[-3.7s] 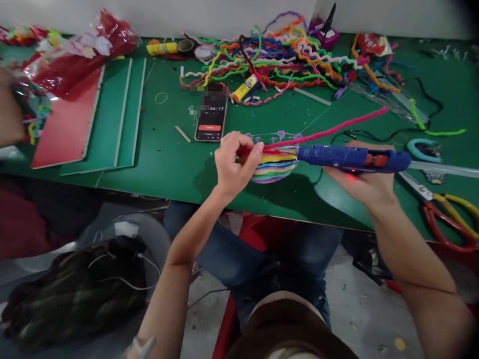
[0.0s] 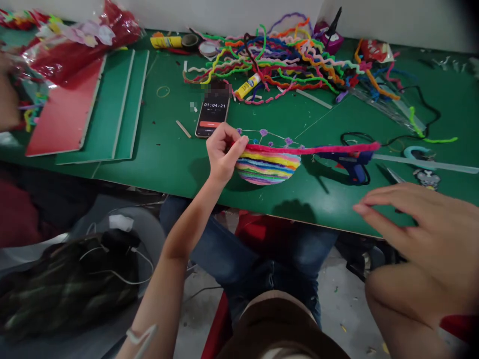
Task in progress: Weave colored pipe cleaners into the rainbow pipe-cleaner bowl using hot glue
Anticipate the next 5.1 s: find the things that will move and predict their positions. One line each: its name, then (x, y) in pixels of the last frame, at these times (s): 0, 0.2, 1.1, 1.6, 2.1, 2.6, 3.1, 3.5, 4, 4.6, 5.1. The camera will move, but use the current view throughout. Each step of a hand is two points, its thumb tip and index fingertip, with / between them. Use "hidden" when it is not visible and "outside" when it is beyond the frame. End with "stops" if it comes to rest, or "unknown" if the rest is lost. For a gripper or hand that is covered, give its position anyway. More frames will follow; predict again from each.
rainbow pipe-cleaner bowl: (267, 164) (268, 163) (267, 162) (264, 161) (258, 158) (266, 152) (266, 151) (268, 161) (267, 160) (270, 164) (267, 157)
red-pink pipe cleaner: (305, 151) (305, 150) (278, 149) (273, 148) (267, 146) (270, 135) (266, 132) (264, 144) (262, 144) (266, 147) (262, 143)
left hand: (245, 136)/(238, 146) (247, 137)/(239, 148) (247, 135)/(240, 147) (239, 134)/(234, 144) (227, 123)/(228, 136) (245, 142)/(244, 134) (269, 160)/(261, 158) (268, 163)/(263, 162) (272, 159)/(259, 165) (270, 162)/(261, 169) (252, 141)/(249, 155)

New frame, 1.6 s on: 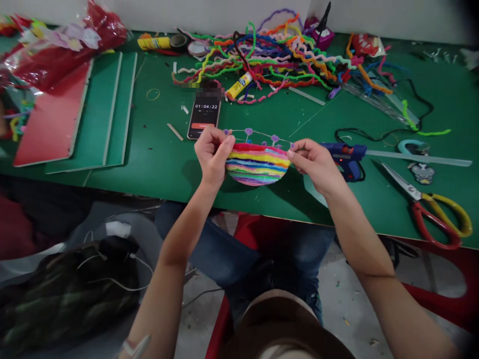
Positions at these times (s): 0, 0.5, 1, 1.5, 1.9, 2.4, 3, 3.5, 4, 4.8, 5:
red-pink pipe cleaner: (266, 149) (258, 146) (260, 136) (257, 133) (254, 145) (253, 145) (257, 148) (253, 144) (259, 144) (266, 143) (266, 144)
blue hot glue gun: (344, 157) (344, 157) (344, 157) (344, 157) (344, 157) (344, 157) (344, 157) (344, 157) (340, 153) (369, 182) (361, 183)
left hand: (230, 136)/(226, 146) (217, 125)/(219, 138) (235, 144)/(234, 136) (261, 161)/(254, 160) (260, 164)/(255, 164) (263, 160)/(252, 166) (262, 163)/(254, 171) (242, 143)/(241, 157) (244, 145)/(243, 159) (247, 149)/(247, 161) (248, 149)/(246, 162)
right hand: (284, 153)/(293, 153) (285, 157)/(285, 166) (282, 154)/(280, 164) (267, 159)/(266, 169) (264, 161)/(266, 170) (262, 158)/(266, 166) (264, 162)/(271, 170) (342, 177)/(358, 193) (322, 164)/(327, 156) (325, 179)/(333, 183) (322, 182)/(330, 185)

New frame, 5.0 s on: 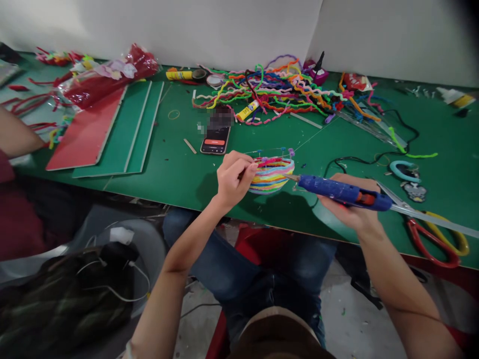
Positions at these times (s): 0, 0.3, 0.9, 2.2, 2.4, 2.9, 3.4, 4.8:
blue hot glue gun: (344, 192) (329, 189) (324, 188) (334, 179) (340, 171) (350, 171) (345, 173) (345, 173)
left hand: (255, 163)/(252, 174) (259, 167)/(254, 177) (260, 167)/(254, 178) (263, 172)/(258, 180) (263, 171)/(258, 181) (259, 167)/(255, 178) (262, 173)/(256, 181) (265, 172)/(256, 181)
right hand: (318, 194)/(325, 197) (309, 192)/(317, 196) (309, 190)/(318, 197) (320, 190)/(341, 193) (331, 183)/(354, 183) (332, 177)/(341, 174) (358, 197)/(382, 187) (278, 171)/(279, 159)

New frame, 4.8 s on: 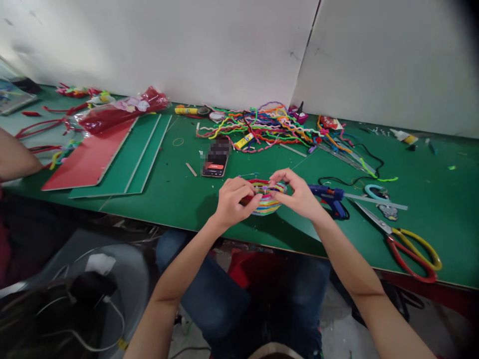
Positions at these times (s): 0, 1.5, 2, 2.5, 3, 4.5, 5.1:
rainbow pipe-cleaner bowl: (263, 196) (275, 187) (274, 187) (275, 186) (273, 185) stops
red-pink pipe cleaner: (262, 182) (276, 166) (275, 166) stops
left hand: (260, 194)/(252, 201) (256, 209)/(271, 205) (258, 209)/(263, 211) (266, 208)/(266, 209) (272, 211)/(266, 208) (265, 204)/(255, 201) (265, 204)/(256, 202)
right hand: (271, 193)/(271, 182) (277, 212)/(273, 216) (279, 212)/(271, 216) (277, 209)/(274, 207) (273, 208)/(275, 200) unknown

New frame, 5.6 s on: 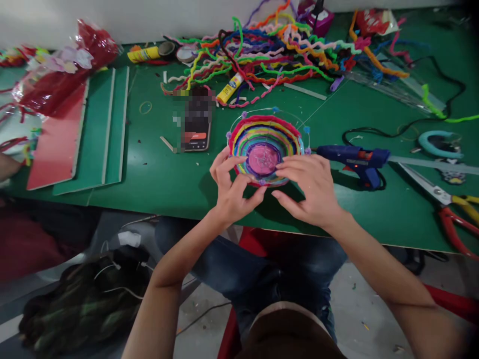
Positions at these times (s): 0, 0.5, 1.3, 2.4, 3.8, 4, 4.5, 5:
rainbow pipe-cleaner bowl: (266, 150) (266, 151) (265, 149) (257, 136) (265, 130) (262, 137) (273, 127) (263, 134)
left hand: (264, 186)/(253, 183) (266, 187)/(258, 183) (264, 187)/(257, 184) (224, 133)/(236, 143) (235, 143)/(227, 138) (233, 148)/(220, 131) (287, 152)/(296, 122) (264, 157)/(287, 136)
right hand: (276, 190)/(275, 179) (276, 183)/(276, 181) (283, 186)/(275, 178) (282, 151)/(294, 124) (283, 149)/(282, 153) (284, 150)/(277, 158) (290, 149)/(284, 160) (295, 144)/(287, 147)

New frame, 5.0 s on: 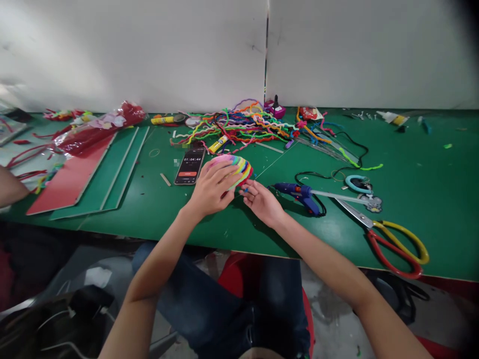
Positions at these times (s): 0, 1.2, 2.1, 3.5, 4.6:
rainbow pipe-cleaner bowl: (230, 174) (228, 185) (222, 191) (227, 176) (232, 188)
left hand: (231, 188)/(244, 176) (238, 175)/(241, 164) (227, 191)/(231, 173) (208, 185)/(202, 175) (210, 186)/(212, 184)
right hand: (250, 181)/(247, 182) (250, 186)/(255, 174) (247, 191)/(244, 182) (247, 194)/(253, 181) (249, 187)/(254, 172)

